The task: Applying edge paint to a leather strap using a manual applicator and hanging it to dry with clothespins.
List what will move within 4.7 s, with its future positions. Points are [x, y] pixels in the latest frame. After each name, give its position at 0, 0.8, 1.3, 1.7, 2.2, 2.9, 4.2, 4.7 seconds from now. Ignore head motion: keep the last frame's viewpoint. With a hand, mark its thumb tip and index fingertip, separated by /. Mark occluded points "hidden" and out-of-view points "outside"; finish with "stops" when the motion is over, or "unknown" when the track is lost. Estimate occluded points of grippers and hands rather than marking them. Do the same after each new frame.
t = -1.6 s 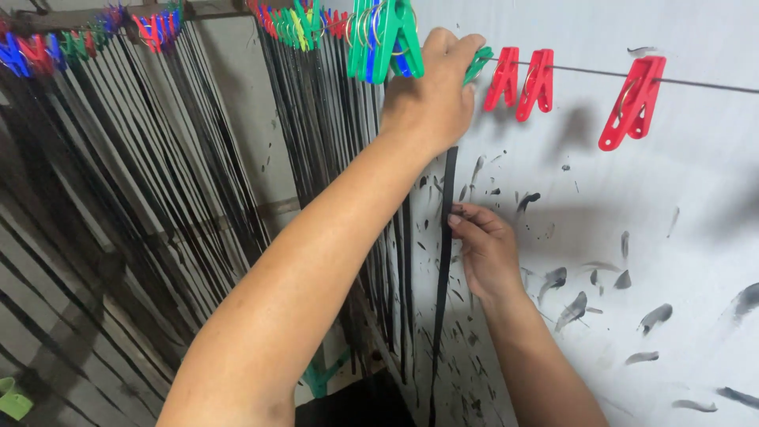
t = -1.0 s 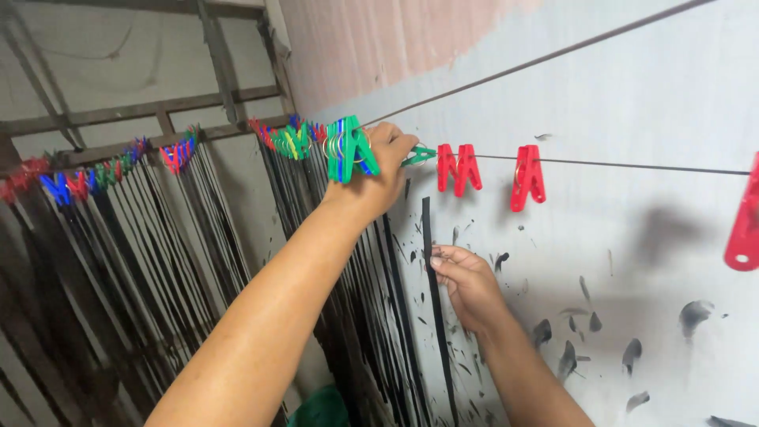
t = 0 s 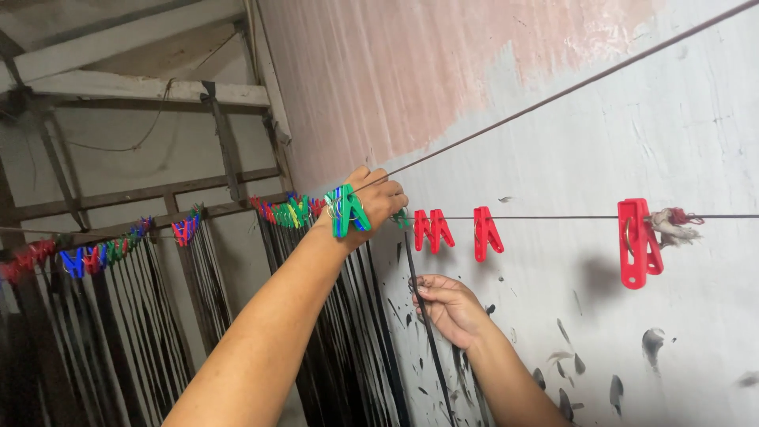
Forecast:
black leather strap: [427, 326] [417, 325] [412, 325] [406, 327] [388, 320] [390, 334] [401, 363] [402, 370]
green clothespin: [402, 221] [390, 223] [395, 214] [373, 212] [362, 213] [362, 215] [362, 215] hidden
left hand: [388, 207]/[391, 207] [379, 211]/[384, 213] [393, 207]/[392, 198] [371, 206]/[372, 200] [358, 205]/[358, 205] [352, 201]/[347, 215] unknown
right hand: [420, 291]/[414, 284] [407, 280]/[401, 274] [403, 282]/[398, 275] [412, 292]/[397, 290] [407, 317]/[392, 315] [406, 322]/[390, 319] [411, 332]/[399, 335] [413, 333]/[398, 334]

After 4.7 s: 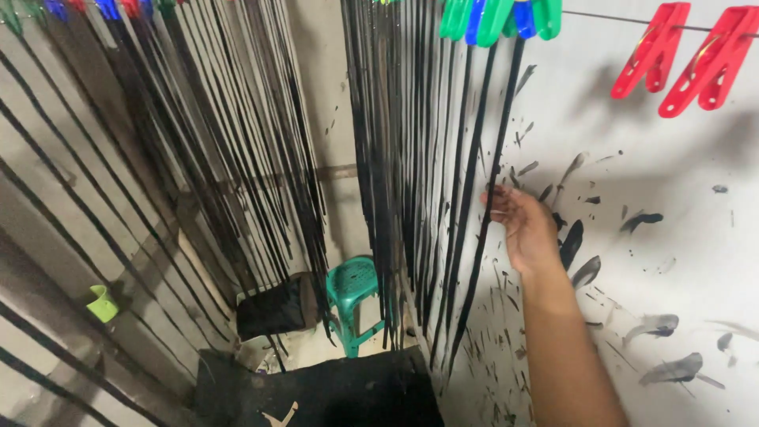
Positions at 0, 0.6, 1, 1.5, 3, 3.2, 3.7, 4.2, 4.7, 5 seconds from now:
right hand: [517, 191]/[495, 185] [476, 292]/[467, 291] outside outside unknown

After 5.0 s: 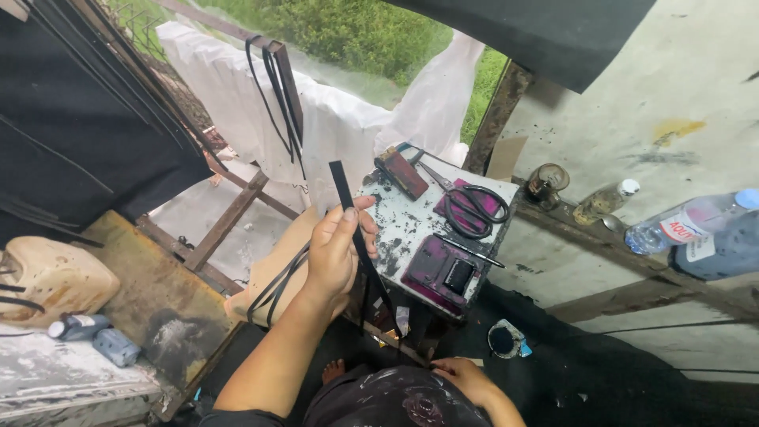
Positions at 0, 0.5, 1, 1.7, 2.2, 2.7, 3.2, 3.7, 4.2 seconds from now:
black leather strap: [382, 291] [391, 339] [347, 350] [402, 372] [430, 320] [408, 266] [396, 216] [433, 237] [408, 228]
left hand: [352, 212]/[373, 208] [387, 276]/[411, 284] [162, 197]/[121, 194] [352, 372]/[365, 362] [366, 307]/[373, 302] [345, 252]/[356, 237] [364, 218]/[373, 213] [410, 235]/[411, 235] [384, 224]/[386, 222]
right hand: [432, 369]/[428, 365] [389, 367]/[382, 346] outside [442, 412]/[449, 420] [514, 358]/[505, 347] [518, 313]/[511, 299] [495, 277]/[492, 268] [469, 269]/[473, 263] [465, 268]/[466, 265]

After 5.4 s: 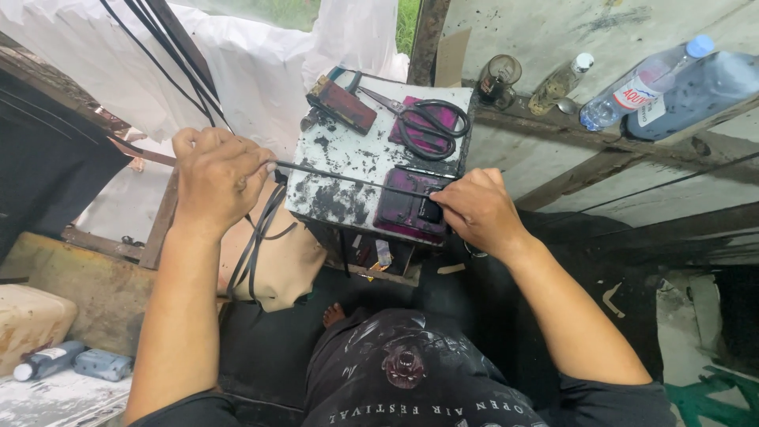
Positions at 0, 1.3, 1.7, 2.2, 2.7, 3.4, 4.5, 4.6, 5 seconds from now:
black leather strap: [320, 173] [413, 195] [446, 201] [465, 205] [461, 217] [353, 183] [453, 204] [455, 205] [474, 213]
left hand: [267, 159]/[271, 160] [370, 181]/[374, 183] [404, 187]/[403, 190] [430, 196]/[433, 197] [446, 210]/[450, 210] [317, 180]/[319, 175] [411, 190]/[408, 194] [419, 192]/[415, 196] [435, 199]/[437, 198]
right hand: [440, 199]/[436, 199] [538, 220]/[533, 224] [568, 231]/[563, 232] [585, 240]/[581, 237] [500, 218]/[488, 217] [442, 202]/[429, 197] [536, 226]/[523, 223] [544, 229]/[531, 225] [559, 232]/[550, 228]

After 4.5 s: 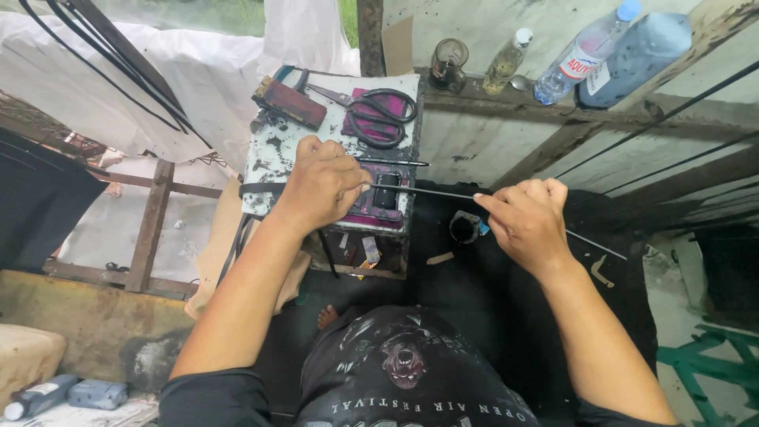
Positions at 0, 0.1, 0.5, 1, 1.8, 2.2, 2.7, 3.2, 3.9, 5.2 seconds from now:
black leather strap: [409, 190] [412, 190] [430, 196] [425, 191] [340, 182] [368, 186] [412, 193] [441, 199] [387, 186] [415, 193]
left hand: [367, 181]/[364, 185] [374, 181]/[372, 186] [388, 186]/[391, 185] [400, 186]/[408, 186] [297, 180]/[295, 174] [320, 180]/[320, 175] [362, 183]/[361, 183] [388, 189]/[390, 187] [323, 179]/[333, 172] [360, 183]/[357, 184]
right hand: [493, 202]/[479, 201] [500, 204]/[487, 202] [516, 206]/[507, 202] [475, 195]/[458, 186] [422, 194]/[405, 188] [445, 194]/[430, 192] [488, 206]/[473, 202] [514, 209]/[503, 207] [462, 191]/[447, 187] [491, 204]/[481, 202]

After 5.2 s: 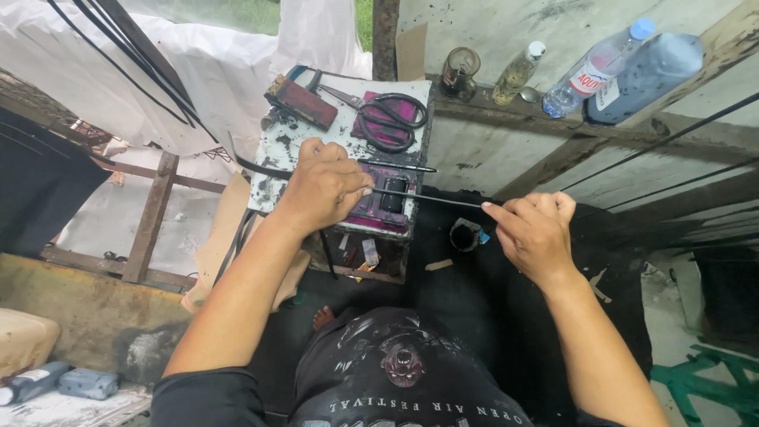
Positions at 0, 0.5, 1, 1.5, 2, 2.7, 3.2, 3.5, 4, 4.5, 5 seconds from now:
black leather strap: [425, 198] [451, 207] [439, 198] [376, 189] [397, 192] [446, 201] [463, 206] [448, 202] [391, 187] [401, 193] [436, 200]
left hand: [370, 185]/[367, 186] [391, 192]/[390, 187] [398, 189]/[402, 186] [321, 182]/[322, 177] [344, 180]/[342, 181] [389, 191]/[386, 189] [404, 189]/[405, 186] [398, 190]/[403, 188] [312, 179]/[313, 172] [324, 182]/[326, 181] [361, 185]/[362, 189]
right hand: [499, 214]/[489, 210] [521, 216]/[511, 214] [481, 201]/[467, 194] [447, 200]/[429, 196] [459, 204]/[445, 200] [504, 214]/[492, 211] [505, 208]/[490, 205] [478, 205]/[464, 196] [439, 200]/[426, 192] [440, 207]/[431, 199] [478, 214]/[467, 209]

